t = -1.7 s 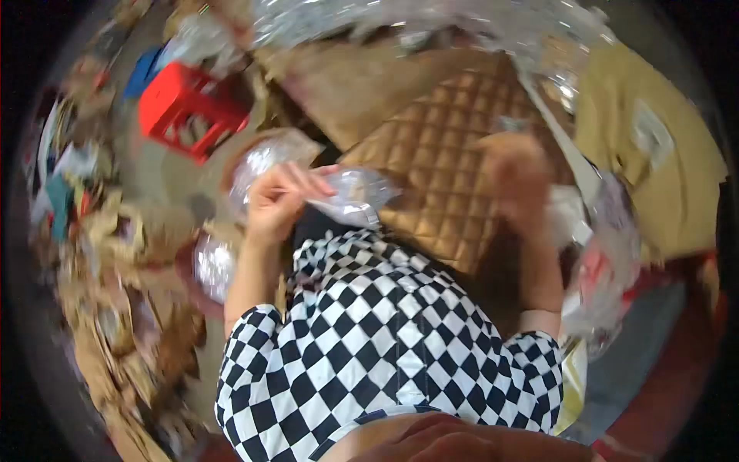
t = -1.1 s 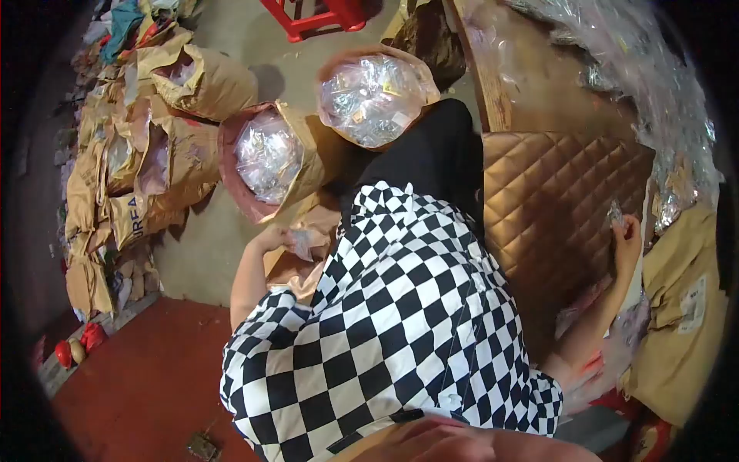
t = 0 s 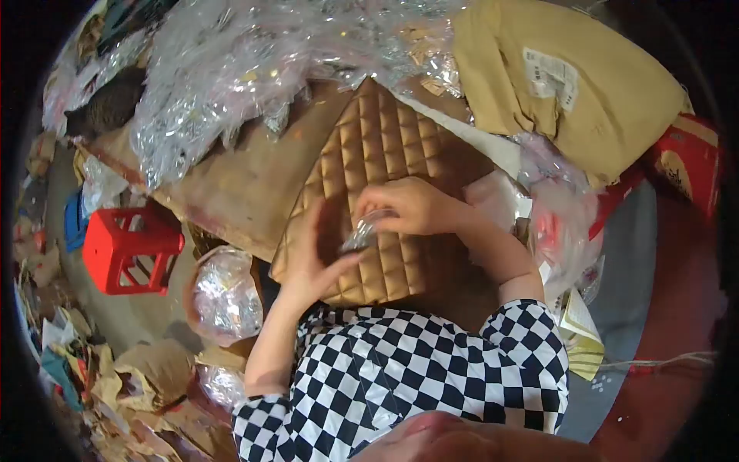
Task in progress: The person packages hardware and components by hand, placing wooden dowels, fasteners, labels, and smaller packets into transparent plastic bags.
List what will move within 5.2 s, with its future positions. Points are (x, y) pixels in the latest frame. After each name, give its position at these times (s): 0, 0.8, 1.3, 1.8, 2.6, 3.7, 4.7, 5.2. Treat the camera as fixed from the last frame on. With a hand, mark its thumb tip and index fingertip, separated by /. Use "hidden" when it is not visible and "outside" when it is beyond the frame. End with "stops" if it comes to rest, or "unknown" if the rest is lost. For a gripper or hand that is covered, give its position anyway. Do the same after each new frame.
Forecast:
small packet of wooden dowels: (363, 231) (378, 211) (379, 217) (376, 216) (389, 243) (412, 229) (425, 144) hidden
stack of bagged white labels: (499, 199) (498, 221) (500, 210) stops
small bag with white label: hidden hidden (497, 252) (493, 255) (471, 224) (412, 226) (431, 142) hidden
clear zip bag of hardware: hidden hidden hidden hidden hidden (248, 98) (364, 220) (384, 254)
left hand: (348, 257)/(321, 216) (375, 208)/(381, 204) (376, 206)/(384, 204) (370, 202)/(376, 196) (380, 230)/(385, 227) (239, 77)/(242, 69) (338, 206)/(340, 198) (392, 285)/(410, 276)
right hand: (378, 214)/(368, 196) (498, 165)/(494, 163) (543, 163)/(546, 166) (498, 251)/(499, 235) (482, 211)/(485, 205) (425, 223)/(424, 211) (439, 159)/(448, 136) (410, 252)/(398, 237)

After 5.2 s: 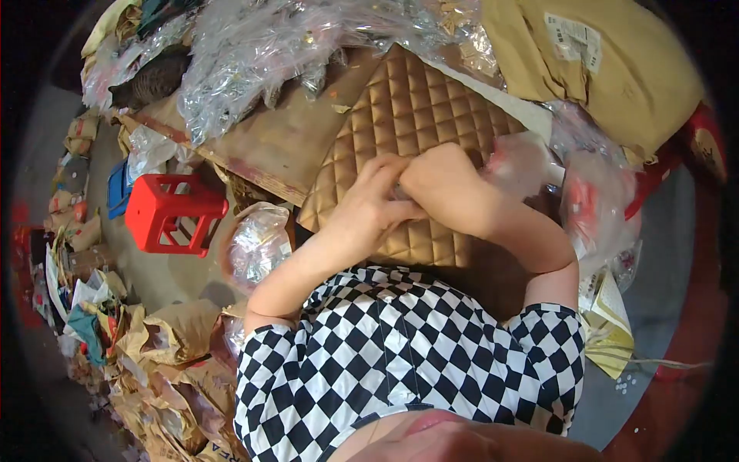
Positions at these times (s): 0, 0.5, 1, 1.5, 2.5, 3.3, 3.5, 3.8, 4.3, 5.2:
clear zip bag of hardware: (400, 189) (396, 176) (400, 177) (401, 175) hidden hidden hidden hidden hidden hidden
left hand: (404, 218)/(421, 209) (393, 204)/(396, 184) (406, 182)/(397, 168) (363, 158)/(362, 150) (338, 391)/(330, 387) (303, 361)/(301, 363) (309, 364)/(308, 364) (273, 310)/(250, 306) (415, 141)/(421, 126) (411, 104)/(427, 107)
right hand: (428, 193)/(417, 178) (433, 183)/(430, 178) (432, 169)/(435, 159) (440, 169)/(444, 154) (305, 238)/(299, 238) (344, 210)/(340, 208) (360, 205)/(353, 202) (442, 157)/(432, 145) (460, 44)/(470, 41) (445, 110)/(443, 100)

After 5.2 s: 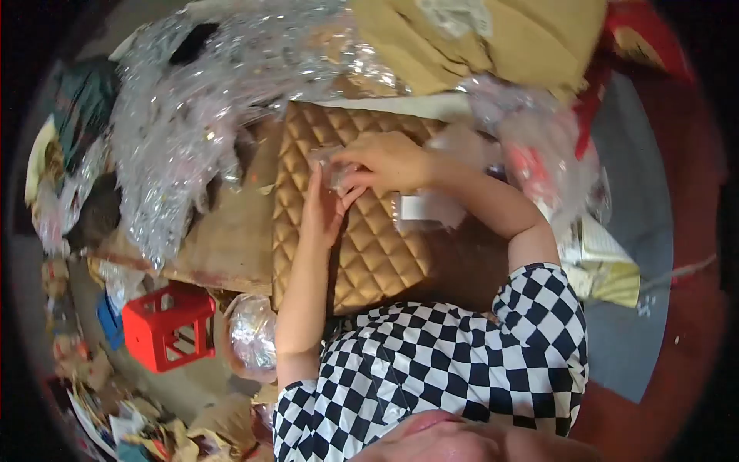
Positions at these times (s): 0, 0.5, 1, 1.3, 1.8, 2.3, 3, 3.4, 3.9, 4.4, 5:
small packet of wooden dowels: (335, 169) (333, 210) (381, 245) (355, 243) (378, 198) (412, 191) (320, 184) (300, 234) hidden hidden hidden
small bag with white label: (420, 209) (420, 209) (414, 211) (410, 206) (379, 198) (413, 189) (313, 185) (294, 236) hidden hidden hidden
clear zip bag of hardware: hidden hidden hidden hidden hidden hidden (299, 239) (307, 257) (308, 255) (309, 253) (327, 247)
left hand: (321, 167)/(339, 160) (333, 216)/(330, 214) (372, 243)/(373, 239) (347, 250)/(348, 245) (305, 175)/(277, 164) (208, 154)/(200, 153) (280, 269)/(283, 258) (299, 263)/(298, 253) (325, 289)/(334, 280) (286, 288)/(286, 270) (315, 285)/(327, 270)
right hand: (352, 161)/(348, 150) (489, 101)/(492, 99) (425, 213)/(416, 202) (398, 196)/(394, 189) (374, 196)/(361, 179) (414, 185)/(405, 181) (325, 168)/(310, 150) (297, 215)/(282, 211) (331, 260)/(312, 261) (350, 243)/(335, 239) (318, 234)/(312, 226)

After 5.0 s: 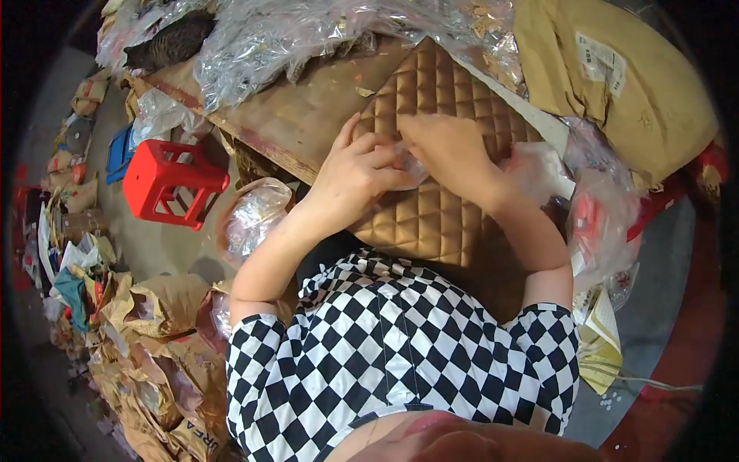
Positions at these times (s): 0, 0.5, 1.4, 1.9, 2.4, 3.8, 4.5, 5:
clear zip bag of hardware: (405, 166) (405, 165) (412, 165) (423, 174) (410, 160) (419, 168) stops
small packet of wooden dowels: hidden hidden hidden hidden hidden hidden (437, 139) (494, 230)
left hand: (381, 189)/(404, 180) (372, 184)/(392, 171) (407, 183)/(413, 153) (433, 167)/(435, 151) (382, 134)/(384, 126) (426, 93)/(435, 86) (426, 131)/(421, 79) (485, 214)/(491, 208)
right hand: (411, 147)/(411, 136) (416, 148)/(423, 144) (443, 170)/(442, 162) (455, 160)/(460, 150) (454, 155)/(464, 147) (467, 37)/(464, 34) (591, 144)/(593, 145) (574, 149)/(578, 154)

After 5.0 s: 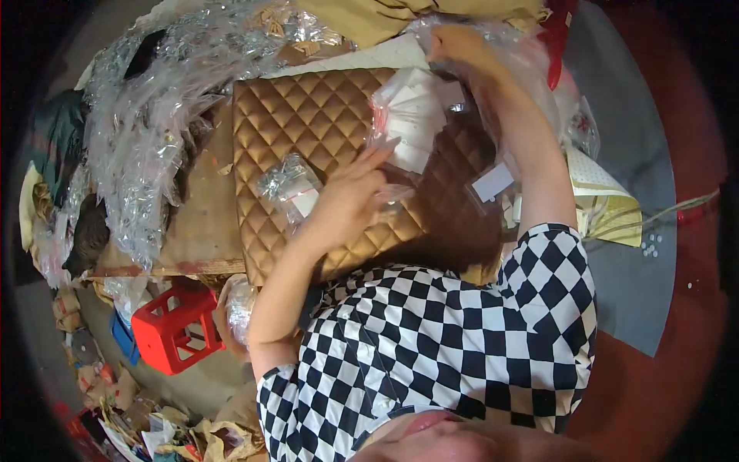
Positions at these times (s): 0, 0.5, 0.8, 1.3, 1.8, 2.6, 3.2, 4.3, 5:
small packet of wooden dowels: (393, 199) (384, 222) (381, 214) (307, 170) (270, 172) (353, 108) (284, 95) hidden hidden
small bag with white label: (408, 157) (395, 200) (382, 203) (288, 179) (242, 183) (338, 118) (271, 114) hidden hidden
small packet of metal fasteners: hidden hidden (394, 61) (308, 160) (273, 176) (344, 103) (278, 93) hidden hidden
clear zip bag of hardware: hidden hidden hidden hidden hidden hidden (227, 192) (205, 223) (221, 230)
left hand: (372, 192)/(372, 183) (378, 206)/(383, 199) (368, 194)/(372, 182) (277, 154)/(288, 149) (266, 162)/(272, 148) (111, 140)/(109, 135) (210, 191)/(200, 191) (203, 243)/(200, 238) (228, 229)/(210, 213)
right hand: (431, 50)/(439, 50) (426, 24)/(429, 30) (404, 49)/(408, 48) (305, 148)/(300, 138) (289, 176)/(271, 169) (360, 114)/(365, 106) (298, 108)/(298, 94) (220, 219)/(218, 205) (223, 214)/(217, 203)

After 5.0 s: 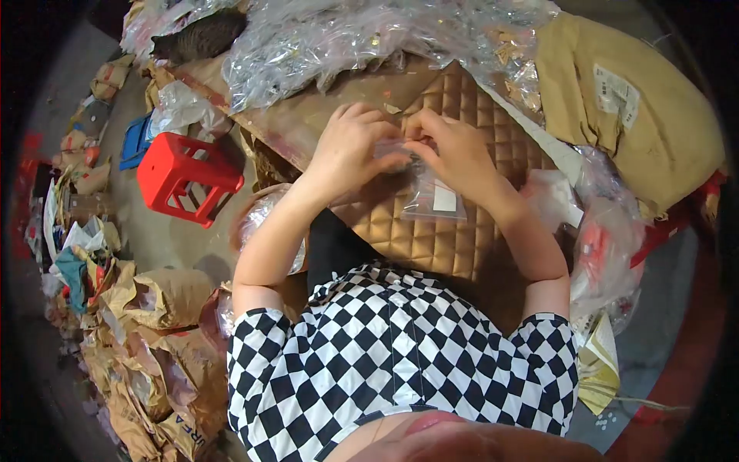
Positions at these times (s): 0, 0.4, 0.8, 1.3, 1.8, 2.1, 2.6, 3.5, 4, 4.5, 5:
clear zip bag of hardware: (435, 193) (435, 193) (435, 193) (434, 174) (405, 177) (278, 372) hidden hidden hidden hidden hidden
clear zip bag of hardware: (393, 152) (394, 156) (391, 144) (427, 169) (381, 184) (266, 374) hidden hidden hidden hidden hidden
small packet of wooden dowels: hidden hidden hidden hidden hidden hidden hidden hidden hidden (490, 184) (459, 174)
left hand: (398, 158)/(397, 132) (396, 153)/(397, 143) (369, 135)/(367, 116) (400, 153)/(400, 140) (373, 197)/(362, 173) (260, 378)/(246, 365) (307, 360)/(311, 353) (465, 138)/(469, 131) (464, 154)/(471, 150) (468, 180)/(488, 176) (450, 173)/(472, 164)
right hand: (410, 146)/(417, 134) (418, 148)/(424, 136) (424, 165)/(433, 142) (450, 164)/(437, 153) (438, 147)/(431, 130) (406, 152)/(400, 143) (434, 143)/(426, 133) (516, 52)/(514, 56) (531, 92)/(533, 93) (506, 167)/(505, 164) (602, 184)/(603, 190)

